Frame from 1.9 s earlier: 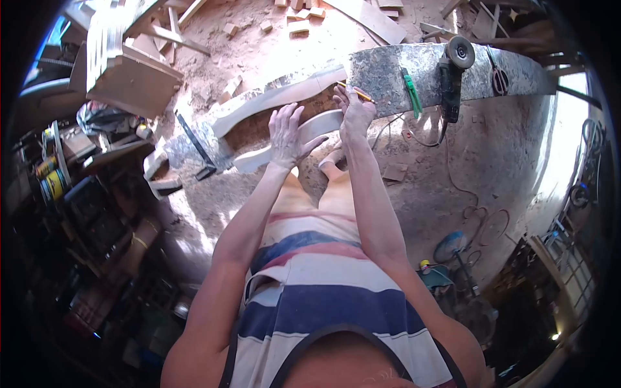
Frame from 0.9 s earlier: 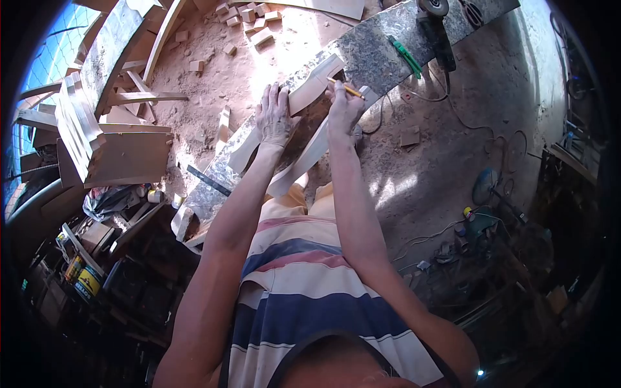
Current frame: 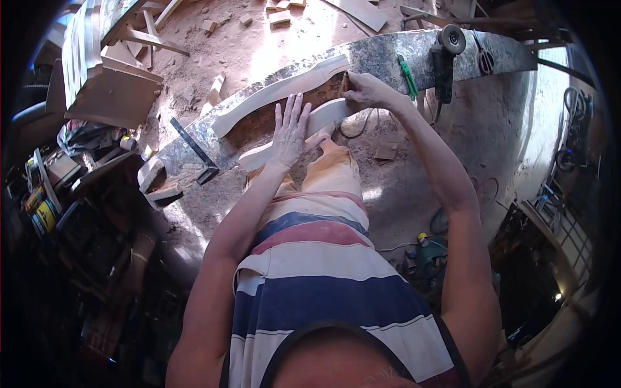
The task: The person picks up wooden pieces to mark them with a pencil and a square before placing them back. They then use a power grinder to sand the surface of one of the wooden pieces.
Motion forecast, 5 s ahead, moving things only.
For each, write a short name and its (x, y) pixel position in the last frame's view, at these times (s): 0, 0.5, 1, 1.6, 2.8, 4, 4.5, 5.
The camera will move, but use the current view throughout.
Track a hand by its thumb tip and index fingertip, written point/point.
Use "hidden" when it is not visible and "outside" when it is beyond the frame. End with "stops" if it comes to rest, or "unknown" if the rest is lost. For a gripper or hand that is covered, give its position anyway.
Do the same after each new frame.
yellow pencil: (345, 82) (343, 85) (414, 121) hidden hidden (384, 66) (384, 70) (393, 101)
curved pale pinkish wooden piece: (279, 91) (279, 91) (279, 91) (279, 91) (293, 107) (291, 95) (284, 96) (304, 125)
left hand: (321, 137)/(311, 103) (317, 132)/(307, 105) (273, 109)/(259, 81) (236, 134)/(214, 115) (235, 155)/(241, 139) (255, 132)/(240, 115) (268, 123)/(259, 108) (288, 155)/(283, 140)
right hand: (345, 95)/(347, 89) (348, 96)/(347, 90) (419, 114)/(412, 115) (401, 161)/(406, 167) (355, 71)/(362, 62) (360, 78)/(366, 68) (362, 76)/(367, 68) (372, 111)/(374, 102)

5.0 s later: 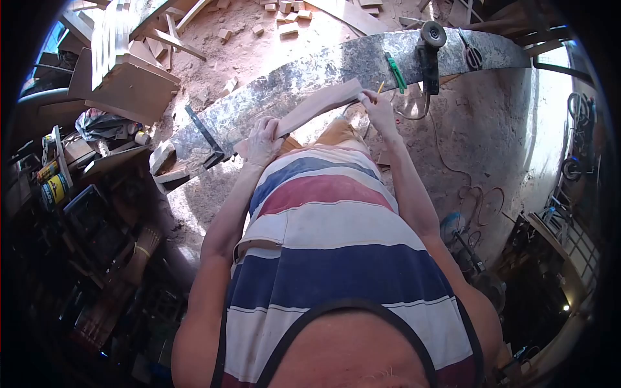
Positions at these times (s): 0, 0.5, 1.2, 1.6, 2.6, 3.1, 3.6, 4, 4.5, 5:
yellow pencil: (379, 89) (374, 83) hidden hidden hidden hidden hidden hidden (211, 55) (326, 82)
curved pale pinkish wooden piece: (301, 113) (303, 111) (252, 92) (200, 105) (139, 50) (126, 30) (125, 29) (122, 29) (123, 21) (123, 21)
curved pale greyish wooden piece: hidden hidden (270, 88) (240, 87) (160, 41) (138, 25) (134, 25) (129, 26) stops
left hand: (284, 135)/(280, 121) (290, 131)/(283, 123) (269, 119)/(264, 109) (208, 122)/(220, 112) (159, 72)/(152, 81) (128, 58)/(120, 64) (128, 47)/(112, 58) (118, 51)/(126, 55) (159, 32)/(166, 34) outside
right hand: (359, 98)/(363, 92) (354, 85)/(356, 83) (245, 81)/(252, 77) (206, 67)/(202, 83) (132, 65)/(145, 56) (123, 23)/(132, 23) (119, 20)/(134, 17) (118, 20)/(132, 18) (200, 64)/(203, 65) (307, 88)/(315, 84)

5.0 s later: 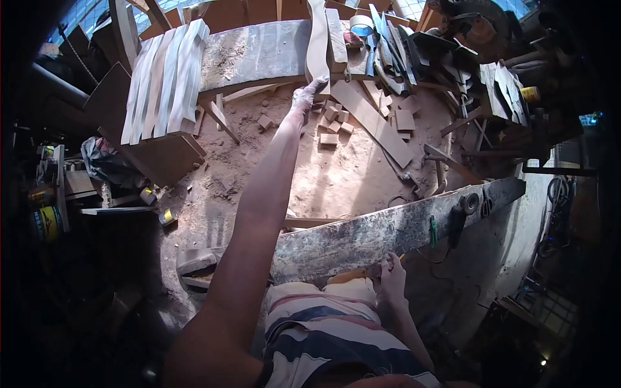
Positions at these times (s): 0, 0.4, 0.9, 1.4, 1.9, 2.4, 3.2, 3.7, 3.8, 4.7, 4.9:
yellow pencil: (400, 258) (392, 247) (383, 234) (403, 234) (420, 234) (420, 237) (419, 236) (425, 243) (427, 254) (439, 224) (439, 224)
curved grey-edged wooden piece: (317, 41) (313, 192) (339, 247) (353, 242) (353, 236) (349, 237) stops
curved reddish wooden piece: (313, 52) (322, 190) (340, 258) (355, 252) (353, 245) (349, 247) stops
left hand: (329, 79)/(328, 85) (338, 261)/(331, 245) (326, 301)/(317, 296) (304, 272)/(288, 267) (301, 260)/(304, 264) (299, 261)/(300, 261) (305, 260)/(301, 261) (311, 263)/(289, 250) (330, 271)/(315, 251) (351, 268)/(355, 244) (373, 274)/(380, 251)
right hand: (385, 261)/(388, 254) (331, 228)/(317, 222) (381, 269)/(380, 242) (413, 237)/(420, 221) (407, 240)/(409, 229) (404, 244)/(407, 233) (403, 241)/(407, 230) (415, 244)/(418, 235) (417, 252)/(416, 246) (454, 228)/(469, 225) (447, 228)/(455, 224)

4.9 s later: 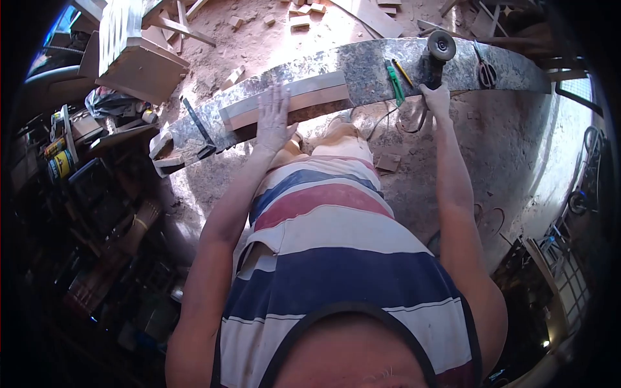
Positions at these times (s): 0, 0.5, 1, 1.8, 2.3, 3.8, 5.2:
corded angle grinder: (435, 65) (371, 93) (269, 124) (313, 114) (296, 117) (313, 103) (306, 106)
left hand: (298, 124)/(288, 88) (371, 128)/(364, 121) (287, 123)/(293, 128) (248, 133)/(230, 100) (258, 121)/(253, 94) stops
right hand: (421, 84)/(437, 83) (360, 134)/(378, 122) (278, 177)/(287, 157) (304, 130)/(325, 126) (293, 133)/(311, 120) (309, 122)/(326, 110) (305, 125)/(323, 106)

